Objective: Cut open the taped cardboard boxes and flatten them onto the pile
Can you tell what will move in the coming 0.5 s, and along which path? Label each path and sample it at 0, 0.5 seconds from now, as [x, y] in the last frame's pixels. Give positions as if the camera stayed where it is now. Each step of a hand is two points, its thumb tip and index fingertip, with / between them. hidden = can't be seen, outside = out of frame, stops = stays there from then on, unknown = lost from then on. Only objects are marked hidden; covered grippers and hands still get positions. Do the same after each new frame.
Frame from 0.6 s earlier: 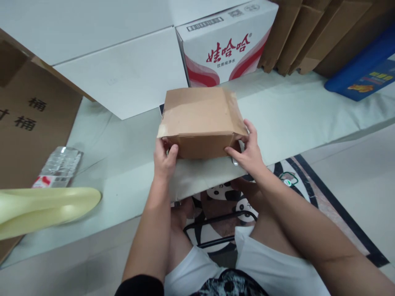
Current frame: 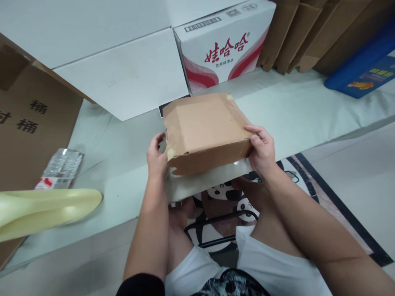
small taped cardboard box: [207, 133] [190, 143]
left hand: [170, 141]/[165, 137] [149, 140]/[162, 146]
right hand: [250, 136]/[242, 130] [244, 137]/[246, 123]

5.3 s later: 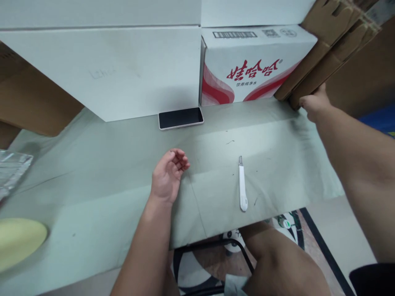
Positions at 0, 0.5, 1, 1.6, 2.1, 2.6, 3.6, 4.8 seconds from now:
small taped cardboard box: [336, 59] [338, 68] [341, 78] stops
small taped cardboard box: [34, 99] [34, 99] [34, 99] [34, 99] [20, 112] [146, 189] [167, 185] [187, 169]
left hand: [175, 151]/[179, 154] [171, 151]/[176, 153] [134, 168]/[149, 166] outside/[41, 198] outside unknown

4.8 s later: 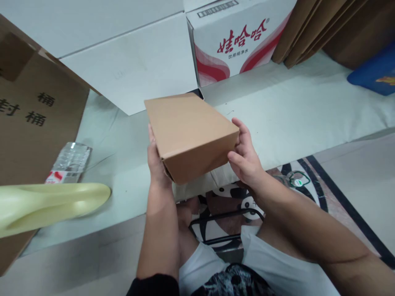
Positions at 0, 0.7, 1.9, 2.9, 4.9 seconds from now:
white utility knife: [243, 150] [243, 150] [271, 115] [244, 148] [232, 161]
small taped cardboard box: [191, 136] [196, 147] [224, 162] [229, 167] [199, 128]
left hand: [152, 138]/[164, 125] [172, 148]/[155, 127] [207, 158]/[211, 138] [213, 161]/[218, 141] [184, 153]/[173, 142]
right hand: [227, 154]/[227, 118] [224, 179]/[212, 171] [246, 105]/[248, 100] [225, 141]/[221, 135] [229, 146]/[239, 137]

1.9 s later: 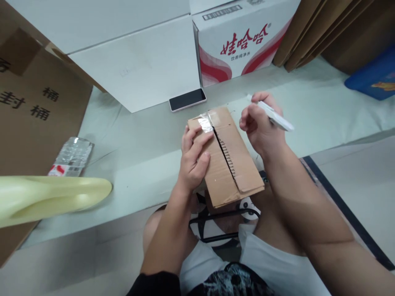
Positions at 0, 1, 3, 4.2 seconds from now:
white utility knife: [272, 113] [245, 144] [229, 155] [229, 155]
small taped cardboard box: [225, 158] [230, 162] [201, 125] [196, 149]
left hand: [209, 154]/[213, 135] [215, 156]/[220, 138] [187, 149]/[175, 138] [156, 142]/[158, 147]
right hand: [248, 104]/[250, 99] [227, 137]/[223, 132] [230, 144]/[240, 136] [246, 131]/[240, 127]

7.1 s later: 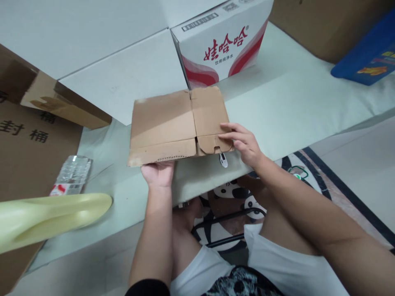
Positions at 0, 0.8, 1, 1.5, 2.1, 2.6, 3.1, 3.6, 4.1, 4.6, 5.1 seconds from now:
small taped cardboard box: [180, 126] [203, 119] [359, 30] [310, 36] [280, 40] stops
small taped cardboard box: [67, 101] [67, 101] [67, 101] [67, 101] [67, 101] [67, 101] [69, 118] [137, 161] [168, 143] [179, 155] [174, 150]
left hand: [141, 147]/[148, 136] [148, 147]/[149, 142] [144, 149]/[150, 146] [150, 143]/[154, 147] [135, 153]/[138, 158] [102, 166]/[103, 169] [69, 180]/[80, 175] [43, 192]/[63, 171] [109, 148]/[115, 136] [141, 142]/[152, 132] [116, 148]/[137, 137]
right hand: [230, 142]/[218, 139] [237, 132]/[237, 127] [295, 115]/[291, 124] unknown

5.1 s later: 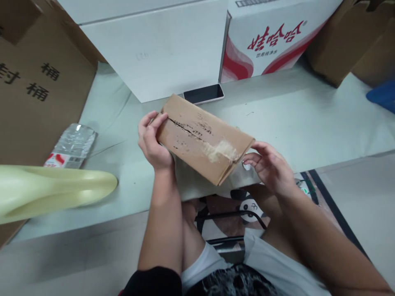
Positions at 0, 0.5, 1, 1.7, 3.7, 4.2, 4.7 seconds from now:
white utility knife: [247, 165] [247, 165] [247, 165] hidden [270, 175] [294, 191] hidden
small taped cardboard box: [204, 140] [195, 133] [222, 116] [217, 135] [234, 136] stops
left hand: [146, 125]/[168, 116] [133, 129]/[153, 119] [180, 122]/[193, 133] [189, 138]/[189, 116] [220, 140]/[221, 125] stops
right hand: [259, 154]/[246, 147] [252, 161]/[246, 140] [241, 166]/[239, 141] [243, 171]/[235, 171] [256, 172]/[253, 168] [274, 180]/[263, 176] unknown

